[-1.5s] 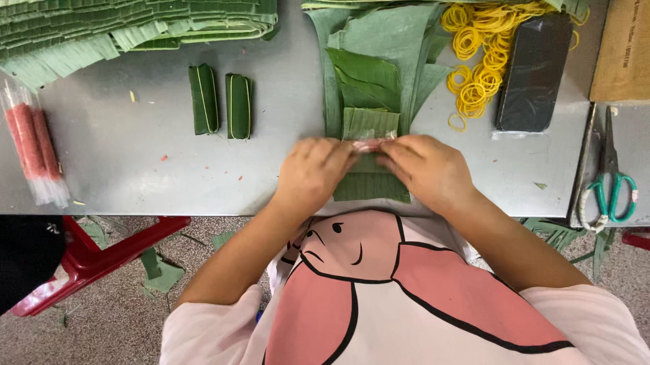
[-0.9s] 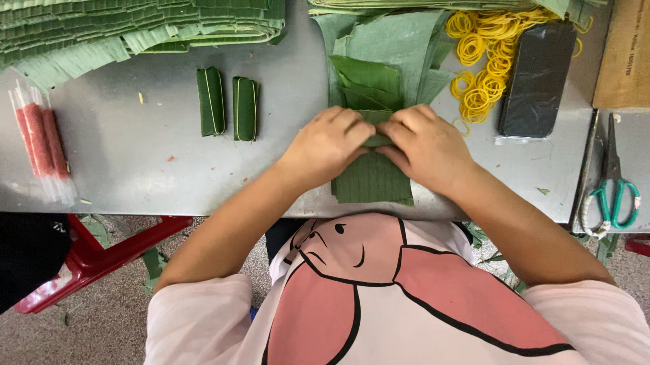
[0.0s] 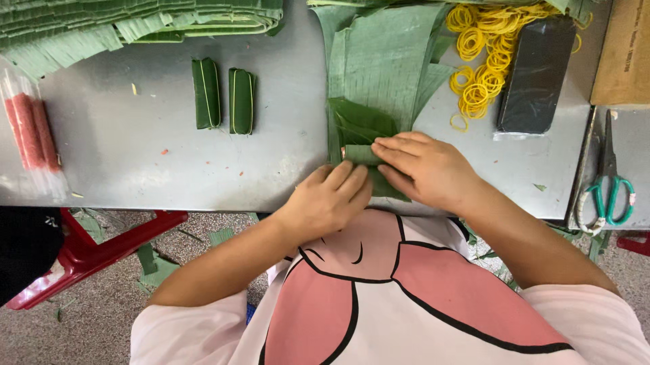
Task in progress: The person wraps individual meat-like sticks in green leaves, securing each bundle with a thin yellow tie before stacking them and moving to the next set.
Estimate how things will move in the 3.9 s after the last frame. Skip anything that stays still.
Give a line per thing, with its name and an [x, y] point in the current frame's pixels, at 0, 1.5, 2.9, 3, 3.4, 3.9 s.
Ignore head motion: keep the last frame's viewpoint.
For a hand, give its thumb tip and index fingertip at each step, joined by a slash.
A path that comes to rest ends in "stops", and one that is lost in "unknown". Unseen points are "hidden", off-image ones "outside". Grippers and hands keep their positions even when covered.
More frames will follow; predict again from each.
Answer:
green banana leaf wrap: [366, 152] [362, 98] [369, 139] [381, 138] [411, 159] [411, 189]
left hand: [356, 198]/[362, 182] [359, 105]/[347, 91] [398, 144]/[388, 109] [401, 153]/[391, 106] [397, 220]/[402, 102] [396, 189]/[420, 148]
right hand: [383, 171]/[377, 148] [374, 119]/[369, 97] [391, 175]/[401, 120] [391, 196]/[378, 152] [406, 203]/[411, 135] [396, 194]/[396, 172]

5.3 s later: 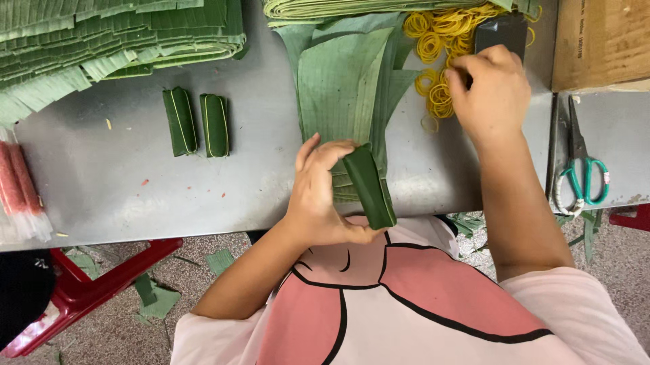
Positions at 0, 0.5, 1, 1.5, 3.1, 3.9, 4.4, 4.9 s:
green banana leaf wrap: [370, 187] [376, 159] [347, 136] [310, 133] [216, 129] stops
green banana leaf wrap: hidden hidden hidden hidden [485, 1] [311, 54] [277, 57] [265, 88]
yellow rubber band: hidden [402, 126] [348, 140] [323, 165] hidden [226, 131] stops
left hand: [382, 224]/[349, 149] [378, 212]/[367, 117] [364, 176]/[328, 93] [345, 156]/[294, 90] [250, 142]/[240, 99] [275, 71]/[281, 58] [238, 74]/[232, 58] [252, 100]/[269, 89]
right hand: [450, 69]/[455, 66] [418, 127]/[422, 123] [380, 192]/[383, 191] [470, 185]/[413, 203] [388, 7]/[390, 6] [484, 89]/[491, 119] [550, 94]/[480, 113] [431, 70]/[439, 51]

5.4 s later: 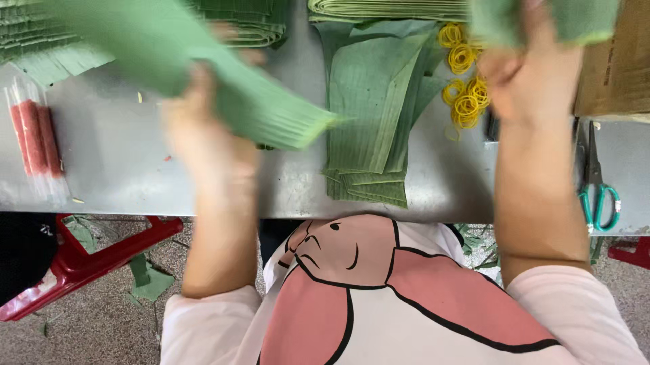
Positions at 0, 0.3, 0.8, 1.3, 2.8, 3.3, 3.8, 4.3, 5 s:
green banana leaf wrap: [208, 71] [349, 77] [139, 120] [423, 195] [369, 127] [371, 130] [375, 132] [374, 130] [374, 116]
pink meat stick in plastic: hidden hidden hidden [61, 141] [40, 121] [231, 139] [373, 156] [376, 152] [364, 127]
left hand: [182, 66]/[205, 49] [292, 71]/[320, 57] [99, 92]/[115, 73] [370, 128]/[393, 133] [40, 119]/[33, 115] [218, 148]/[206, 138] [346, 157]/[338, 156] [366, 167]/[364, 149] [360, 137]/[361, 121]
right hand: [529, 16]/[540, 6] [411, 98]/[408, 91] outside/[514, 23] [416, 167]/[407, 149] [368, 181]/[351, 156] [365, 177]/[359, 144] [397, 158]/[405, 165] [387, 164]/[383, 145] [383, 138]/[379, 118]

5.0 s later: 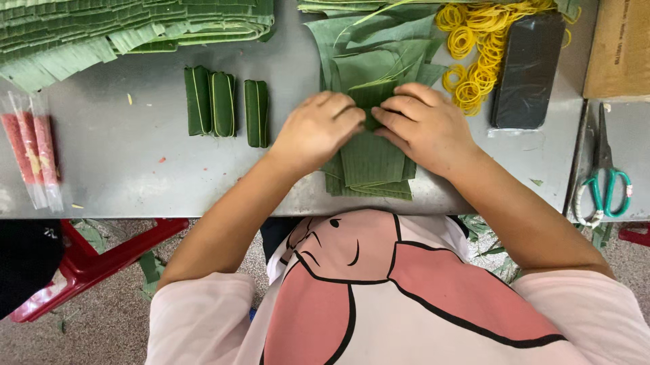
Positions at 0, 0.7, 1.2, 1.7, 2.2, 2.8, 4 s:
green banana leaf wrap: [370, 109] [364, 95] [366, 145] [370, 138] [371, 118] [369, 74] [398, 143]
pink meat stick in plastic: [356, 122] [342, 96] hidden hidden hidden hidden hidden
left hand: [355, 131]/[356, 115] [353, 191]/[359, 170] [359, 171]/[364, 159] [361, 156]/[361, 138] [360, 132]/[361, 114] [371, 89]/[360, 49] [405, 184]/[402, 109]
right hand: [379, 132]/[375, 111] [380, 114]/[376, 87] [383, 171]/[377, 136] [377, 156]/[377, 131] [377, 134]/[377, 106] [387, 93]/[388, 54] [406, 186]/[397, 128]

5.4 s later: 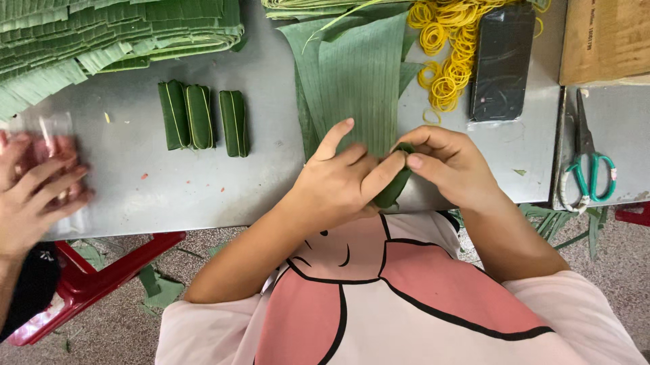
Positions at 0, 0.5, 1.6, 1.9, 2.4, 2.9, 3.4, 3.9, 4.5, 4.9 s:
green banana leaf wrap: [394, 176] [397, 179] [370, 152] [360, 134] [352, 167] [365, 145] [305, 184] [206, 115] stops
green banana leaf piece: hidden hidden hidden hidden hidden hidden hidden [405, 21] [350, 75] [305, 79]
yellow rubber band: hidden hidden [378, 131] [355, 137] [348, 179] [352, 148] [293, 186] [207, 116] stops
left hand: [378, 190]/[401, 150] [397, 215]/[393, 137] [374, 193]/[362, 103] [368, 177]/[360, 96] [382, 180]/[322, 131] [387, 184]/[351, 93] [312, 227]/[302, 135] [234, 140]/[196, 93] [314, 97]/[325, 109] [306, 100]/[326, 86]
right hand: [412, 158]/[400, 149] [423, 126]/[406, 129] [421, 153]/[406, 158] [376, 184]/[390, 180] [448, 152]/[389, 128] [390, 175]/[366, 130] [373, 104]/[354, 111] [400, 60]/[403, 74] [455, 124]/[447, 133] [431, 145]/[416, 125]

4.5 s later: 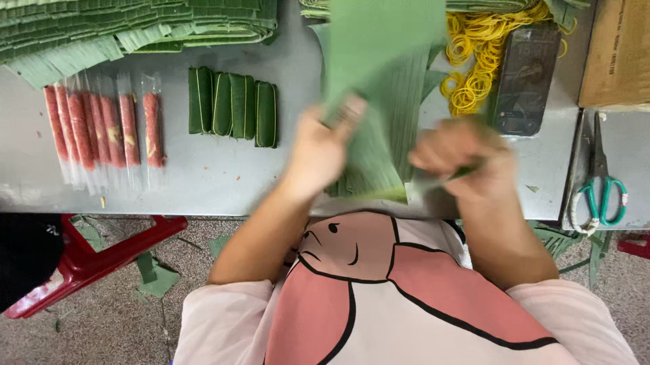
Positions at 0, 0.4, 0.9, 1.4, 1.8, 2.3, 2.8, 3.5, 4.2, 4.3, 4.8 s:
green banana leaf piece: [381, 81] [338, 80] [344, 85] [295, 90] [419, 166] [393, 180] [375, 197] [376, 120] [376, 119] stops
pink meat stick in plastic: [153, 129] [153, 129] [153, 129] [153, 129] [153, 129] [153, 129] [153, 129] [153, 100] [376, 143] [376, 141] hidden
left hand: [345, 99]/[352, 111] [342, 100]/[359, 88] [340, 87]/[367, 86] [256, 47]/[268, 36] [388, 111]/[415, 123] [402, 172]/[412, 149] [371, 187]/[370, 170] [196, 126]/[174, 99] [350, 136]/[345, 142] [352, 138]/[341, 143] [371, 144]/[374, 127]
right hand: [482, 137]/[472, 146] [465, 154]/[451, 134] [396, 164]/[423, 164] [520, 154]/[515, 153] [427, 193]/[419, 169] [407, 175]/[409, 150] [400, 167]/[396, 152] [364, 172]/[359, 138] [410, 144]/[410, 156] [404, 143]/[416, 148] [391, 146]/[392, 131]

